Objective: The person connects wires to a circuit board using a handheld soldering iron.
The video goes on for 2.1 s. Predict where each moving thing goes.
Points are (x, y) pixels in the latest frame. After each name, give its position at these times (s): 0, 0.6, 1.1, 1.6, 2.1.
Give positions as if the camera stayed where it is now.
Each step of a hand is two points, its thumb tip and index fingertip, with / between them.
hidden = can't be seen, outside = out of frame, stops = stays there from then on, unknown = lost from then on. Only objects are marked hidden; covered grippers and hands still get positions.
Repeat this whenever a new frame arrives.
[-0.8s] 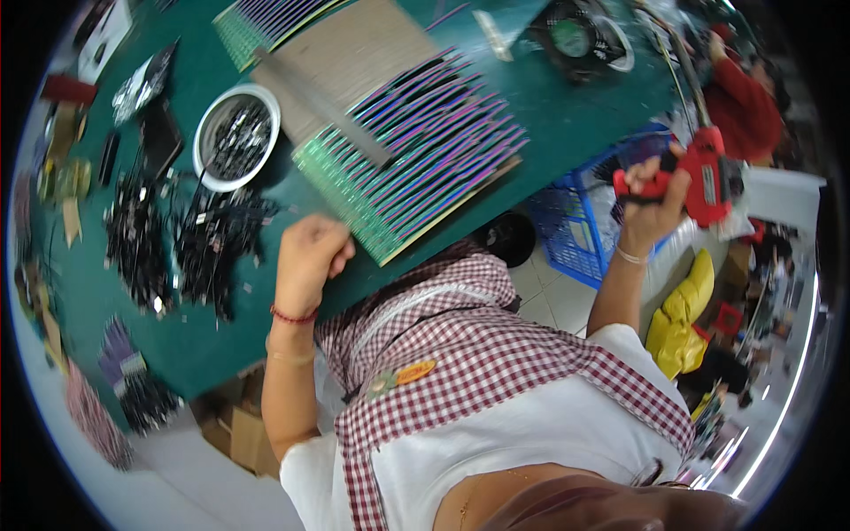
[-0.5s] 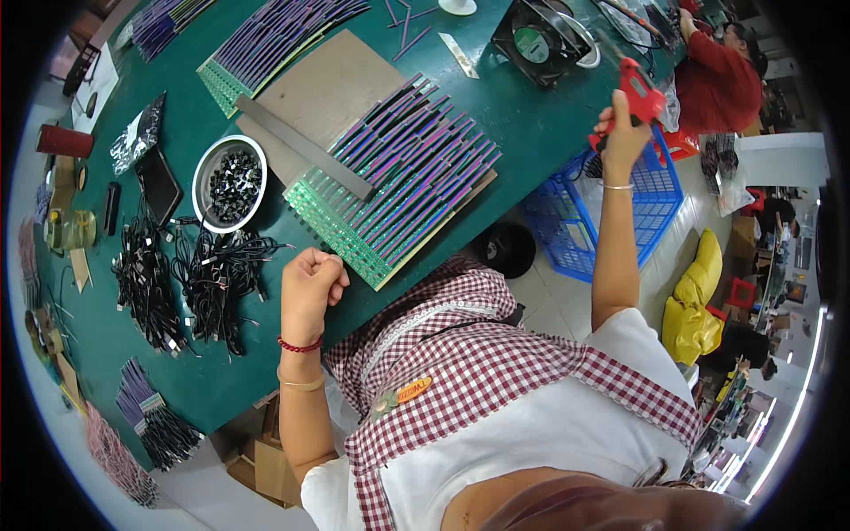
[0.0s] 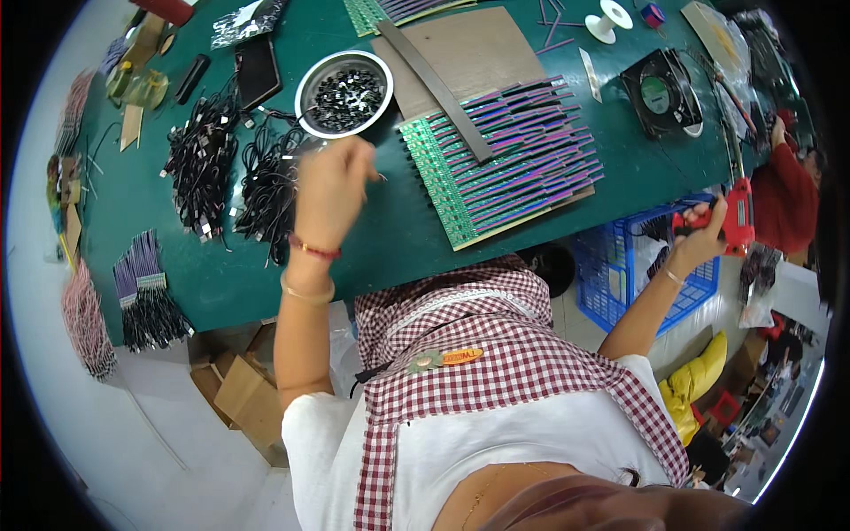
red soldering gun: (734, 216) (723, 229) (647, 188) (564, 185) (526, 214)
left hand: (369, 148)/(370, 154) (336, 99)/(330, 102) (339, 109)/(341, 107) (480, 224)/(477, 214) (475, 262)/(470, 264)
right hand: (721, 199)/(717, 195) (708, 221)/(701, 205) (630, 203)/(615, 181) (516, 227)/(525, 207) (488, 256)/(495, 231)

